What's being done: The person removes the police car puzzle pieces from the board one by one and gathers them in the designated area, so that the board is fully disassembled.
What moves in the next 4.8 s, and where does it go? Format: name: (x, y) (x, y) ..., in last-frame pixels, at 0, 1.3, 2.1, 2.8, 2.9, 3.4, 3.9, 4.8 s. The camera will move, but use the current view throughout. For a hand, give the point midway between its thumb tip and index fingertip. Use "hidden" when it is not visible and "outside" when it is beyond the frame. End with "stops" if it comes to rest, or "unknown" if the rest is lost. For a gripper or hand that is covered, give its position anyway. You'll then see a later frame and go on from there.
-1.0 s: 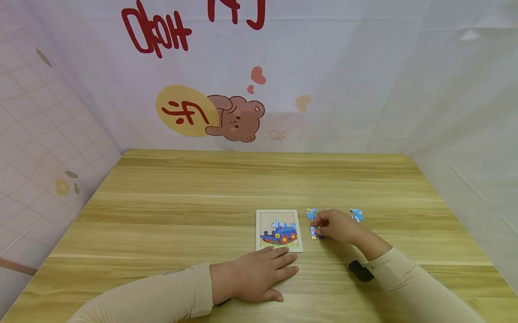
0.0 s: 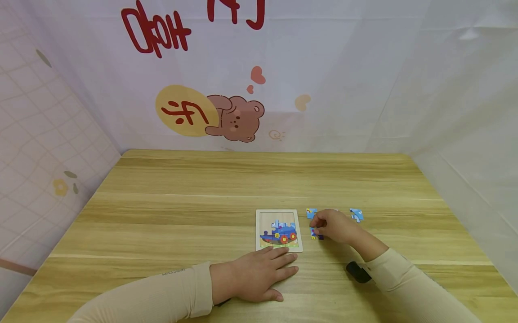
blue puzzle piece with cartoon face and yellow badge: (277, 231) (277, 231) (277, 231) (277, 230) (277, 229) (277, 229) (282, 223) (320, 213)
right hand: (313, 234) (286, 224) (278, 228) (278, 226) (278, 225) (276, 224) (282, 216) (321, 206)

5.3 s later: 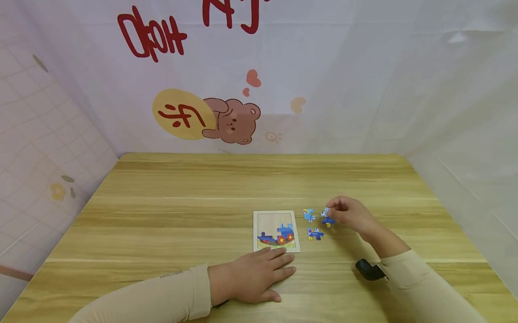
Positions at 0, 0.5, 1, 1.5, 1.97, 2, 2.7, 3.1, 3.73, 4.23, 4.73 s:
blue puzzle piece with cartoon face and yellow badge: (328, 218) (332, 227) (334, 233) stops
right hand: (327, 212) (333, 222) (334, 228) (335, 229) (335, 231) (334, 231) (333, 230) (331, 227) (310, 216) (295, 220) (288, 228)

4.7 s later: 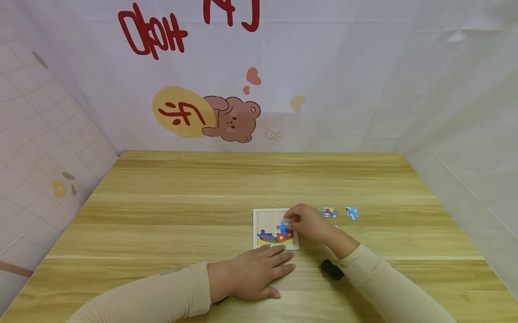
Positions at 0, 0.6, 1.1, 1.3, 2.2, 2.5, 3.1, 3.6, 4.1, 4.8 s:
blue puzzle piece with car rear: (285, 227) (284, 227) (284, 226) (284, 225) (294, 214) (306, 210) (326, 210) (340, 213) (351, 222) (356, 231)
right hand: (287, 226) (283, 229) (283, 229) (283, 228) (294, 213) (305, 208) (326, 207) (340, 211) (351, 221) (354, 231)

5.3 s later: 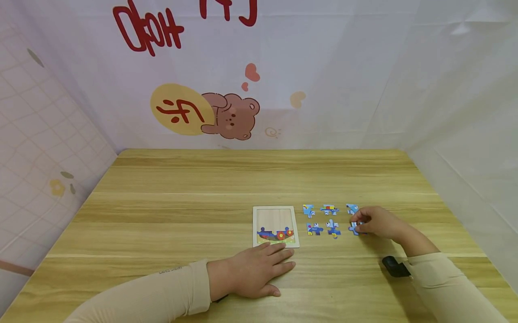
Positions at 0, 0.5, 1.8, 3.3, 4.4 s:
right hand: (356, 230) (355, 230) (337, 210) (269, 227) (263, 233)

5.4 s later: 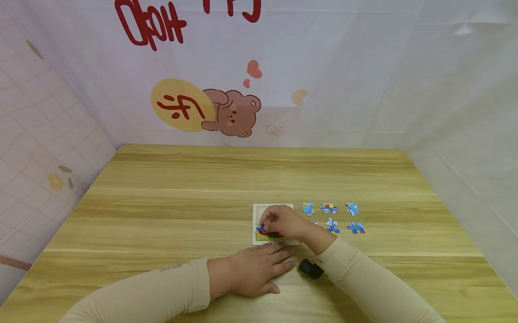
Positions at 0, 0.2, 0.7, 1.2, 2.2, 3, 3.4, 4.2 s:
blue and green corner puzzle piece with car front: (263, 232) (263, 232) (275, 224) (294, 223) (314, 241) (317, 247) stops
right hand: (263, 228) (263, 227) (276, 220) (295, 219) (315, 236) (316, 244) stops

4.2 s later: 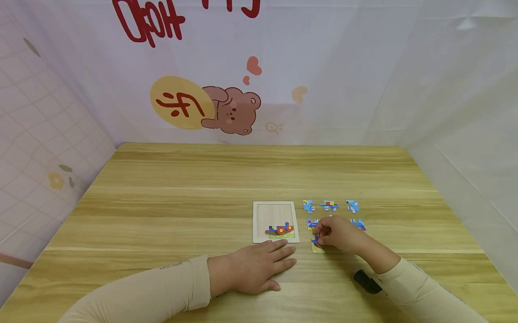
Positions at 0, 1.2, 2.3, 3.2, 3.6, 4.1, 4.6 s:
right hand: (317, 242) (316, 241) (282, 224) (274, 232) (274, 232) (274, 232) (275, 228)

